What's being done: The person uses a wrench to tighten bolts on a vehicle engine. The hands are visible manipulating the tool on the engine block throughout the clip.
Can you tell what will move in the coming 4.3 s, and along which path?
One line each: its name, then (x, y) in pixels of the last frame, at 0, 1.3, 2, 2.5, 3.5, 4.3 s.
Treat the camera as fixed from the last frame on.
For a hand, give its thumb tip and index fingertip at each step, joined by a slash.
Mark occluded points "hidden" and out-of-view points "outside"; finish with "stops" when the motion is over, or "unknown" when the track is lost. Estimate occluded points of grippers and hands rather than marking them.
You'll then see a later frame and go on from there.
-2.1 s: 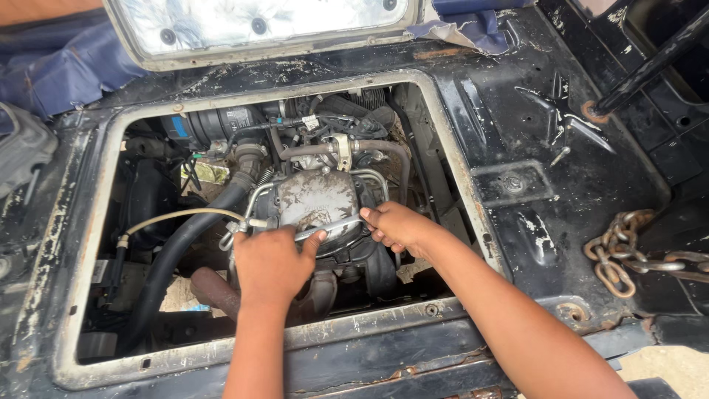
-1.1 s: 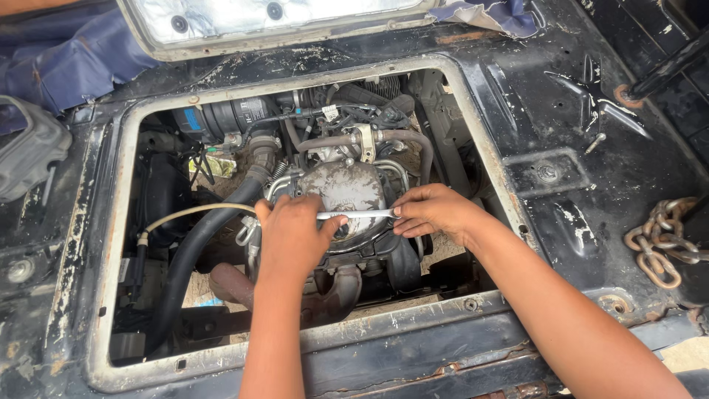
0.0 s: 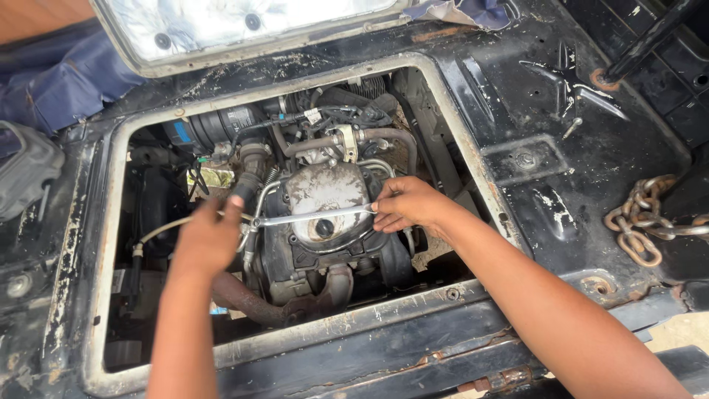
silver ring wrench: (312, 216) (320, 234) (332, 239) (333, 240) (329, 238) (326, 235)
left hand: (234, 199)/(223, 202) (314, 243)/(286, 259) (323, 247)/(291, 271) (325, 251)/(293, 276) (322, 247)/(293, 267) (320, 238)/(290, 254)
right hand: (373, 204)/(379, 207) (378, 203)/(382, 208) (371, 201)/(385, 220) (370, 200)/(383, 218) (374, 201)/(391, 222) (387, 212)/(383, 216)

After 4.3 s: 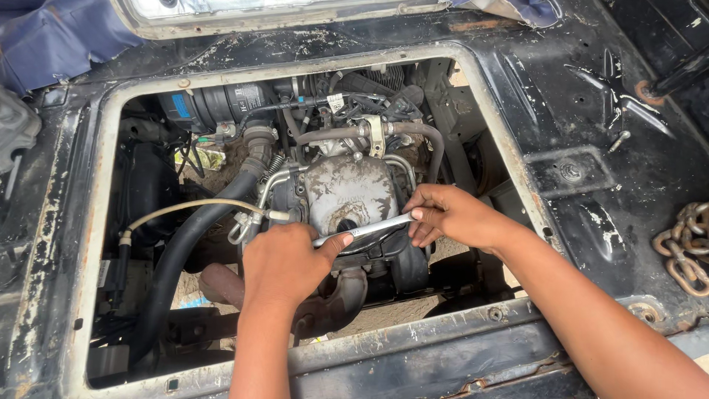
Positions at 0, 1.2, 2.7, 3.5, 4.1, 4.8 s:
silver ring wrench: (350, 234) (282, 175) (224, 235) (277, 179) (289, 183) (341, 213)
dark hex key: hidden (421, 202) (412, 231) (415, 210) hidden hidden
left hand: (350, 238)/(312, 252) (271, 203)/(253, 241) (267, 232)/(255, 246) (265, 208)/(242, 238) (280, 208)/(249, 229) (329, 222)/(281, 251)
right hand: (415, 213)/(409, 216) (428, 200)/(427, 194) (415, 231)/(416, 223) (406, 210)/(418, 204) (408, 230)/(421, 227) (409, 225)/(415, 221)

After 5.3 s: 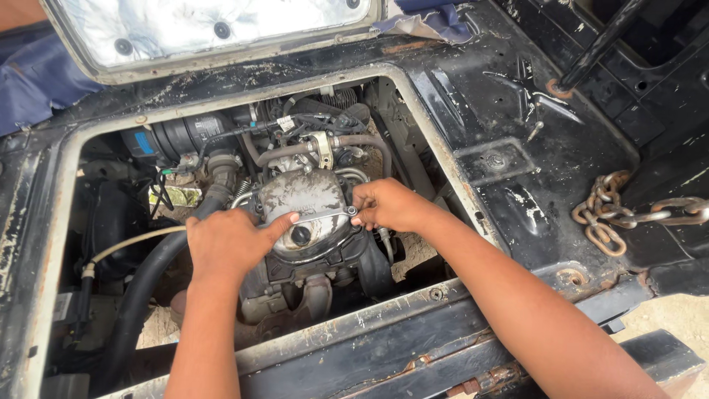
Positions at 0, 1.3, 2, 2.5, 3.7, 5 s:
silver ring wrench: (297, 217) (300, 228) (304, 243) (308, 245) (311, 239) (300, 218)
left hand: (295, 220)/(247, 244) (300, 231)/(255, 256) (304, 249)/(263, 268) (315, 256)/(273, 282) (307, 248)/(274, 273) (295, 223)/(252, 238)
right hand: (354, 221)/(361, 215) (348, 205)/(355, 208) (350, 207)/(354, 211) (345, 209)/(338, 213) (353, 202)/(345, 206) (352, 197)/(362, 214)

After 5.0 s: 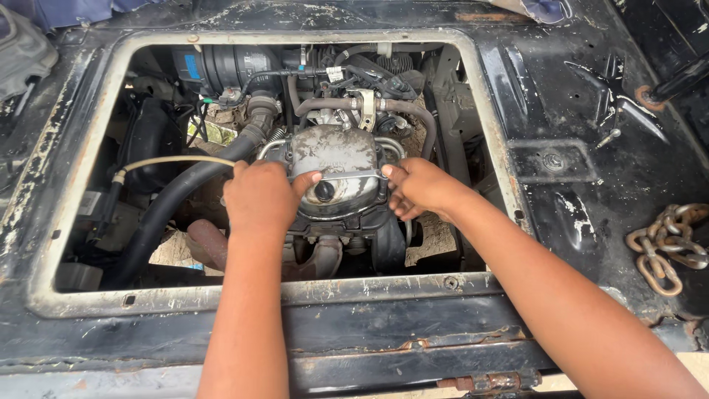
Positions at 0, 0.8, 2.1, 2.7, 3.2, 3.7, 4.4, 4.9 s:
silver ring wrench: (327, 176) (332, 199) (360, 210) (336, 204) (354, 226) (358, 209) (330, 192) (238, 100)
left hand: (321, 179)/(276, 184) (327, 201)/(280, 221) (352, 222)/(326, 244) (328, 211)/(297, 228) (350, 231)/(324, 235) (349, 218)/(321, 228) (312, 200)/(285, 229) (236, 118)/(243, 153)
right hand: (385, 168)/(391, 188) (379, 170)/(392, 198) (388, 167)/(402, 194) (380, 171)/(399, 199) (387, 188)/(389, 191) (401, 186)/(395, 195) (381, 174)/(374, 168) (396, 162)/(399, 168)

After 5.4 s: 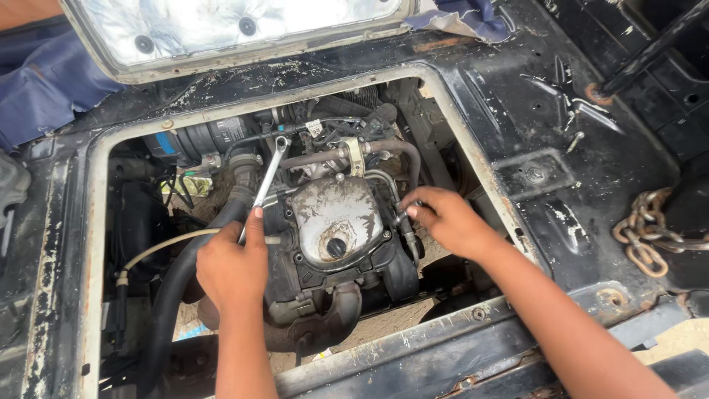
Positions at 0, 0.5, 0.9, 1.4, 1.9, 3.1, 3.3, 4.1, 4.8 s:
silver ring wrench: (263, 191) (275, 198) (282, 202) (285, 201) (287, 204) (291, 211) (291, 210) (295, 209) (299, 214)
dark hex key: (402, 216) (397, 222) (388, 224) (389, 225) hidden (390, 231) (391, 228) (391, 226) (389, 233)
left hand: (261, 210)/(248, 236) (270, 213)/(256, 238) (278, 214)/(263, 245) (280, 216)/(263, 240) (282, 217)/(265, 237) (283, 223)/(265, 240) (286, 224)/(266, 240) (288, 224)/(267, 243) (293, 225)/(272, 245)
right hand: (407, 212)/(404, 207) (397, 224)/(393, 215) (385, 230)/(385, 221) (382, 231)/(385, 223) (384, 233)/(405, 233) (393, 220)/(406, 221) (397, 210)/(407, 214) (396, 218)/(390, 213) (386, 242)/(397, 230)

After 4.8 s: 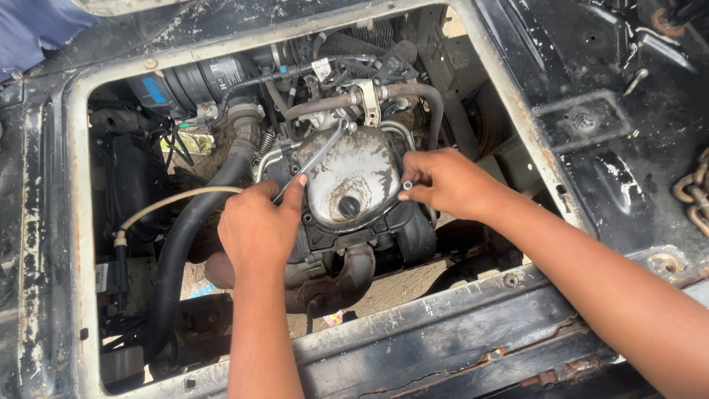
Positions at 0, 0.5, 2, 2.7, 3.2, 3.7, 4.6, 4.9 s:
silver ring wrench: (309, 165) (361, 204) (349, 171) (353, 166) (350, 173) (357, 180) (359, 182) (358, 174)
left hand: (304, 177)/(281, 199) (347, 205)/(314, 243) (337, 175)/(286, 179) (346, 167)/(295, 151) (352, 178)/(295, 182) (360, 183)/(296, 197) (361, 181)/(300, 195) (359, 173)/(299, 195)
right hand: (404, 197)/(416, 183) (404, 195)/(415, 181) (402, 200)/(414, 185) (406, 198)/(410, 183) (404, 178)/(416, 193) (408, 170)/(417, 191) (413, 163)/(408, 176) (411, 149)/(412, 164)

